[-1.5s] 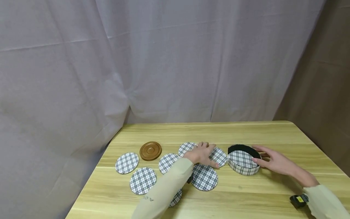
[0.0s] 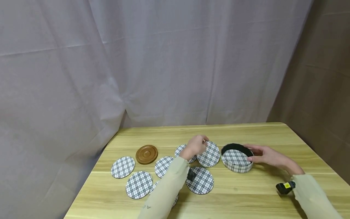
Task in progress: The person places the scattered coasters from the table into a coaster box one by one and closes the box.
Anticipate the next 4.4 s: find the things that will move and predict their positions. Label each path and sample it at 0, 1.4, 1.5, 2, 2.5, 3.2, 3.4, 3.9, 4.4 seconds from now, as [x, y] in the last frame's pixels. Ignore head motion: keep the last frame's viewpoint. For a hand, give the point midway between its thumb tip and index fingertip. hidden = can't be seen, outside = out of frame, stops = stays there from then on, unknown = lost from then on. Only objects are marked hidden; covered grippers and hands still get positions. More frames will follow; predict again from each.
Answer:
round plaid coaster: [208, 155] [224, 144] [226, 146] [232, 150] [235, 151] [238, 157] stops
left hand: [213, 142] [219, 139] [221, 140] [227, 144] [230, 145] [232, 148] [231, 145] [226, 147] [220, 154]

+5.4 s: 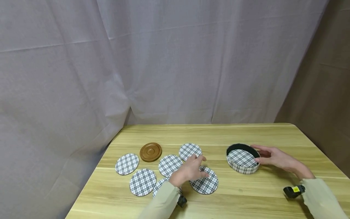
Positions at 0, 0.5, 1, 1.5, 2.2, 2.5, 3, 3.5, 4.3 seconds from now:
round plaid coaster: [205, 181] [205, 181] [204, 181] [204, 180] [206, 176] [206, 172] [210, 161] [213, 153] [224, 147]
left hand: [213, 167] [211, 171] [208, 174] [208, 170] [208, 161] [208, 159] [209, 151] [209, 145] [218, 142]

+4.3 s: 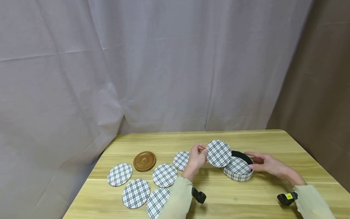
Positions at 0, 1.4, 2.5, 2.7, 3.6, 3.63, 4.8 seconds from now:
round plaid coaster: [218, 153] [236, 160] [236, 165] stops
left hand: [213, 149] [228, 156] [224, 153] [221, 153] [196, 151] [195, 151] [190, 157]

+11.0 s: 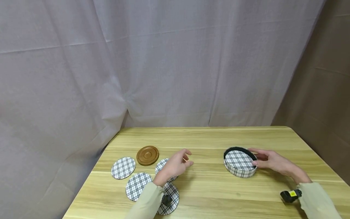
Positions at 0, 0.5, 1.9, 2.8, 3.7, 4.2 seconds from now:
round plaid coaster: [167, 170] [167, 170] [169, 171] [171, 169] [190, 155] [203, 150]
left hand: [198, 157] [185, 157] [174, 162] [176, 156] [189, 148] [198, 146]

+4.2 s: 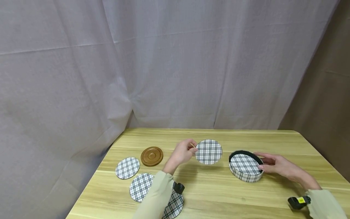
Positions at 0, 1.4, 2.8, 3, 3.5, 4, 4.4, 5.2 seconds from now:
round plaid coaster: [208, 152] [240, 154] [245, 164] stops
left hand: [203, 148] [232, 152] [237, 154] [237, 155] [234, 160] [222, 162] [212, 169] [187, 184]

